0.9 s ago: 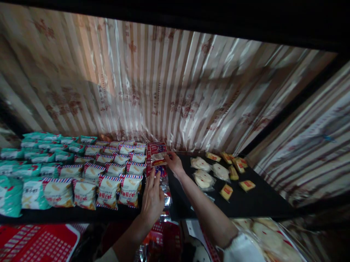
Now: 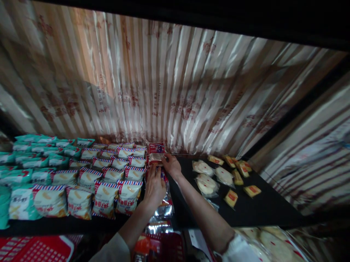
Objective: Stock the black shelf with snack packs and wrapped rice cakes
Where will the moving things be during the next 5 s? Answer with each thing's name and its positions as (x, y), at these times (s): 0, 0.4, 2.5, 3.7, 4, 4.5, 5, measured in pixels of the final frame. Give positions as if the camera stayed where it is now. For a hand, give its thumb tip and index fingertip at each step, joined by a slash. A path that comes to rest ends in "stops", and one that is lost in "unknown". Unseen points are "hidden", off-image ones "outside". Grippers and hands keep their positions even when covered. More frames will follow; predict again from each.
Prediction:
red and silver snack pack: hidden hidden outside (168, 176) (161, 167) (157, 163) (157, 163)
left hand: (160, 179)/(160, 167) (162, 199)/(170, 190) outside (162, 202)/(167, 190) (156, 188)/(160, 179) (155, 186)/(159, 177) (154, 189)/(159, 179)
right hand: (163, 158)/(164, 156) (171, 163)/(170, 160) outside/(171, 253) (175, 175)/(174, 173) (168, 166)/(170, 160) (165, 166)/(163, 164) (166, 169)/(164, 166)

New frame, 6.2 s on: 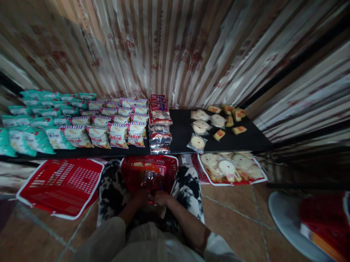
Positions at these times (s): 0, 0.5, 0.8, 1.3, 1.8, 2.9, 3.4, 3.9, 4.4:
red and silver snack pack: (151, 198) (152, 194) (154, 189) (159, 166) (173, 149) (163, 120) stops
right hand: (150, 201)/(152, 205) (160, 200)/(153, 200) (161, 179)/(155, 180) (173, 169)/(170, 162) (180, 158)/(177, 158) (172, 120)/(172, 117) (170, 121)/(170, 117) stops

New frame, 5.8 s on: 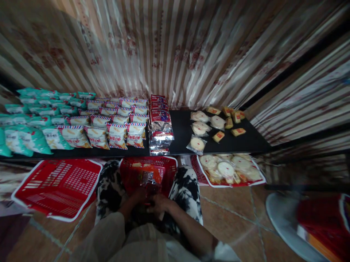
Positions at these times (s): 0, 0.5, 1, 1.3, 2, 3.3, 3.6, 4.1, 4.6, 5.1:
red and silver snack pack: (150, 199) (152, 190) (159, 171) (163, 163) (185, 146) (162, 125) stops
right hand: (150, 210)/(147, 206) (158, 185)/(153, 188) (169, 164)/(167, 157) (175, 167)/(172, 158) (192, 149)/(192, 144) (171, 127)/(171, 122) (168, 127)/(170, 122) (167, 126)/(169, 121) (172, 123)/(170, 119) unknown

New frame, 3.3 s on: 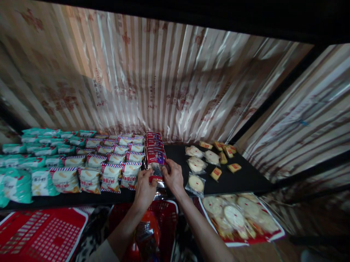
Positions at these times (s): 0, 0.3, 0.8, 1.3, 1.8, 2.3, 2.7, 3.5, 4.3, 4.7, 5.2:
red and silver snack pack: (156, 164) (156, 164) (156, 165) (156, 162) (156, 164) (155, 165) (155, 163) (156, 164) (155, 165) (156, 166) (152, 171)
left hand: (152, 179)/(152, 170) (153, 178)/(154, 171) (153, 178)/(152, 168) (161, 174)/(161, 164) (161, 176)/(161, 165) (159, 175)/(161, 165) (159, 175)/(160, 165) (162, 175)/(160, 163) (161, 175)/(159, 162) (162, 179)/(159, 165) (152, 188)/(150, 176)

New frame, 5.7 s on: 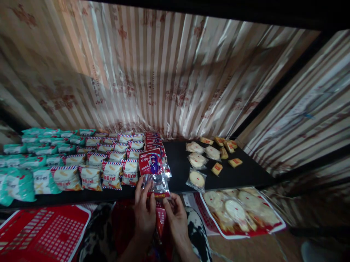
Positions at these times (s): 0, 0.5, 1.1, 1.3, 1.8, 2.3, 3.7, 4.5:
red and silver snack pack: (154, 173) (159, 147) (157, 151) stops
red and silver snack pack: hidden hidden hidden hidden (150, 245) outside (174, 192) (180, 148)
left hand: (150, 193)/(151, 182) (159, 161)/(161, 155) (156, 159)/(159, 154) (151, 165)/(156, 160) (143, 246)/(149, 246) (136, 257)/(144, 249) (167, 198)/(168, 192) (165, 171)/(166, 161)
right hand: (164, 199)/(166, 197) (169, 159)/(170, 154) (165, 158)/(165, 155) (174, 166)/(176, 159) unknown

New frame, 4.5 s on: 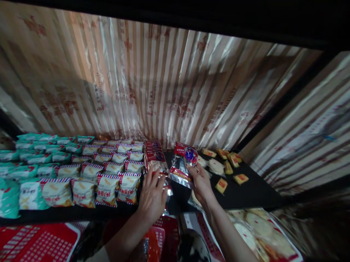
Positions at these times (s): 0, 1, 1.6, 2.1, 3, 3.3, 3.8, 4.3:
red and silver snack pack: (156, 163) (158, 170) (159, 168) (159, 169) (159, 169) (158, 170) (158, 172) (177, 165)
red and silver snack pack: (183, 164) (162, 142) (155, 147) stops
left hand: (165, 189)/(166, 177) (166, 193)/(167, 181) (158, 175)/(158, 165) (160, 177)/(159, 167) (155, 194)/(160, 183) (154, 196)/(159, 184) (153, 200)/(157, 188) (153, 187)/(153, 179)
right hand: (187, 165)/(189, 162) (165, 141)/(166, 141) (158, 145)/(159, 143) (161, 147)/(160, 144) (168, 172)/(170, 168) (167, 175)/(168, 174) (168, 182)/(166, 182) (185, 169)/(183, 171)

